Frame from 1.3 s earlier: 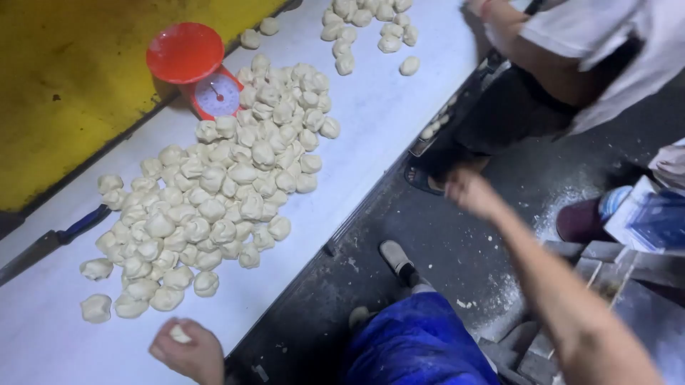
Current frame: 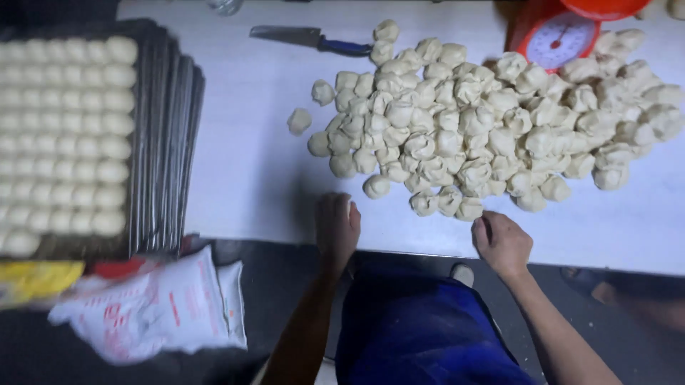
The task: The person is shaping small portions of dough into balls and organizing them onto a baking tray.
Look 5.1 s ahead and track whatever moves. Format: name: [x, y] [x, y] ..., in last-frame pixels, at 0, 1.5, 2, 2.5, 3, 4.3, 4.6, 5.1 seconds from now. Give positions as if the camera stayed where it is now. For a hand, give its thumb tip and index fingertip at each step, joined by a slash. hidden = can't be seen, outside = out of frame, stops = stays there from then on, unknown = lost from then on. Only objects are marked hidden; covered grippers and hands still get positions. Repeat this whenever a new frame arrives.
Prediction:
red spray bottle: hidden outside [661, 261] [548, 271] [452, 281] [587, 230] [638, 253] [632, 257]
left hand: [352, 205]/[350, 199] [360, 213]/[357, 197] [350, 179]/[327, 167] [402, 243]/[395, 216] [423, 319]/[451, 301] [412, 281]/[417, 258] [416, 277]/[420, 258] [424, 271]/[428, 251]
right hand: [478, 221]/[483, 217] outside unknown

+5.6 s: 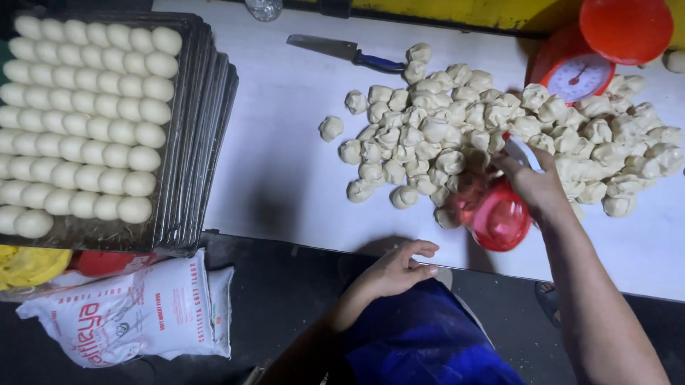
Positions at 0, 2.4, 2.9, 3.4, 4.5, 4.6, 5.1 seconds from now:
red spray bottle: [501, 210] [571, 307] [508, 54] hidden [414, 45] stops
small dough ball: [351, 152] [351, 152] [351, 152] [351, 152] [346, 148] [331, 157] hidden
left hand: [434, 270]/[437, 250] [318, 185]/[318, 183] [325, 181]/[319, 177] [317, 185]/[307, 183] [269, 196]/[260, 189] [266, 200]/[256, 181] [262, 168]/[254, 172]
right hand: [497, 157]/[509, 149] [560, 263]/[572, 258] outside [403, 90]/[397, 91] [343, 160]/[337, 142] [330, 169]/[327, 154] [287, 180]/[301, 171]

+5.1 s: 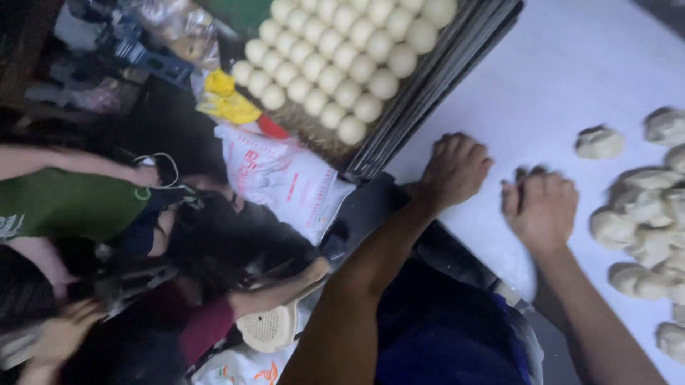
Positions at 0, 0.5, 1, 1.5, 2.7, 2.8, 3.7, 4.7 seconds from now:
left hand: [491, 160]/[480, 158] [477, 195]/[472, 187] [537, 150]/[530, 147] [461, 181]/[455, 174] [457, 200]/[476, 190] [451, 182]/[463, 174] [535, 175]/[559, 144] [533, 166]/[544, 153]
right hand: [506, 184]/[528, 181] [503, 213]/[511, 218] [537, 161]/[548, 170] [527, 232]/[540, 237] [504, 244]/[519, 247] [520, 235]/[534, 242] [534, 186]/[543, 192] [530, 196]/[546, 205]

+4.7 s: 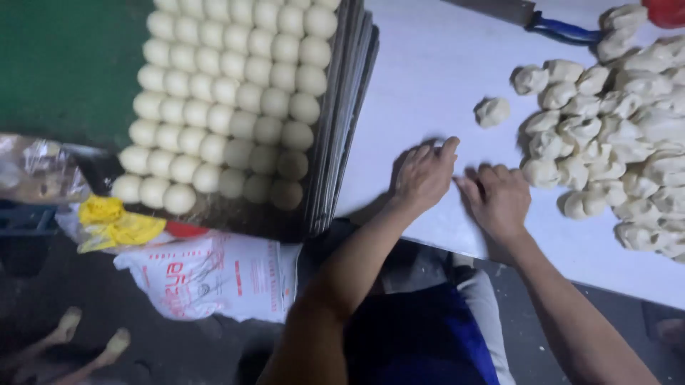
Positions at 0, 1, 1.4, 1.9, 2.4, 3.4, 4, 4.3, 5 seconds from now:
small dough ball: hidden hidden hidden hidden hidden [488, 218] [260, 239] [215, 210] [223, 213]
left hand: [455, 155]/[457, 141] [472, 148]/[477, 137] [450, 156]/[456, 146] [446, 176]/[451, 169] [446, 173]/[457, 165] [425, 221]/[439, 207] [196, 222]/[176, 201] [190, 223]/[173, 200] [381, 250]/[387, 242]
right hand: [463, 181]/[479, 181] [468, 170]/[483, 175] [472, 183]/[484, 186] [472, 203]/[485, 205] [476, 202]/[488, 207] [490, 240]/[480, 209] [247, 268]/[238, 238] [204, 237]/[192, 206] [523, 192]/[540, 177]

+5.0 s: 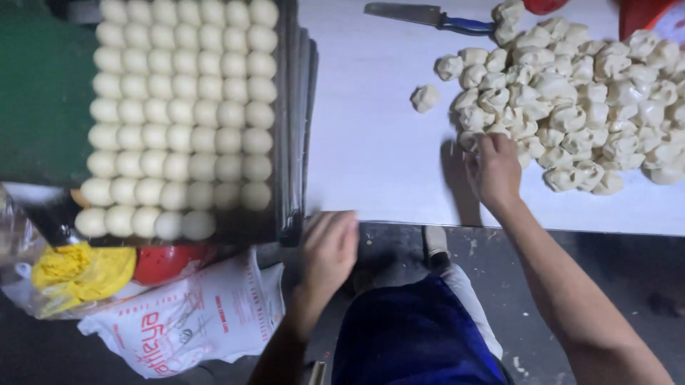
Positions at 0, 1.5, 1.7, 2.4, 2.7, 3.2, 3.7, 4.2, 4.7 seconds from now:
left hand: [357, 223]/[360, 213] [374, 161]/[364, 162] [398, 135]/[389, 140] [390, 132]/[387, 128] [376, 185]/[377, 178] [409, 132]/[401, 122] [385, 126]/[383, 114] [360, 171]/[361, 159] [383, 167]/[384, 150]
right hand: [469, 157]/[478, 141] [421, 167]/[435, 165] [401, 125]/[413, 128] [411, 129]/[424, 135] [434, 182]/[445, 186] [411, 137]/[425, 143] [418, 126]/[424, 130] [436, 180]/[447, 184] [417, 182]/[425, 183]

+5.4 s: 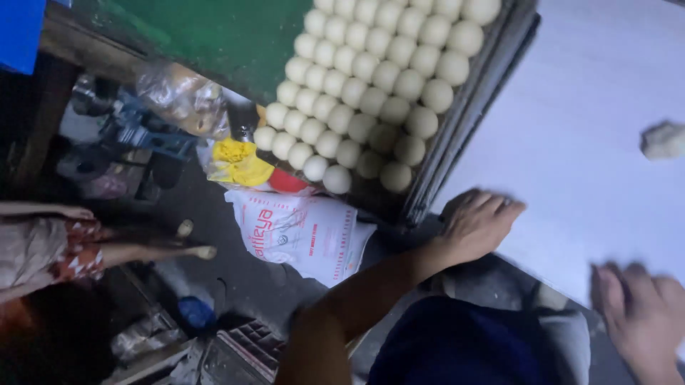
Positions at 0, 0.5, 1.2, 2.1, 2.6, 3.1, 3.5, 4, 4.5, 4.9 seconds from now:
small dough ball: hidden hidden hidden hidden hidden hidden hidden [341, 210] [348, 193] [319, 210]
small dough ball: hidden hidden hidden hidden hidden hidden [621, 267] [407, 235] [376, 196] [383, 198]
left hand: [511, 216]/[524, 208] [558, 182]/[574, 166] [519, 196]/[528, 189] [615, 169]/[631, 154] [612, 178]/[621, 171] [614, 189]/[616, 187] [542, 229]/[575, 214] [348, 219]/[335, 193] [346, 204]/[346, 178] [321, 220]/[306, 185]
right hand: [606, 275]/[617, 276] [579, 229]/[590, 231] [615, 271]/[629, 275] [607, 184]/[623, 198] [606, 198]/[627, 201] [605, 215]/[619, 212] [616, 296]/[615, 267] [395, 255]/[410, 218] [362, 210]/[375, 184] [404, 224]/[404, 203]

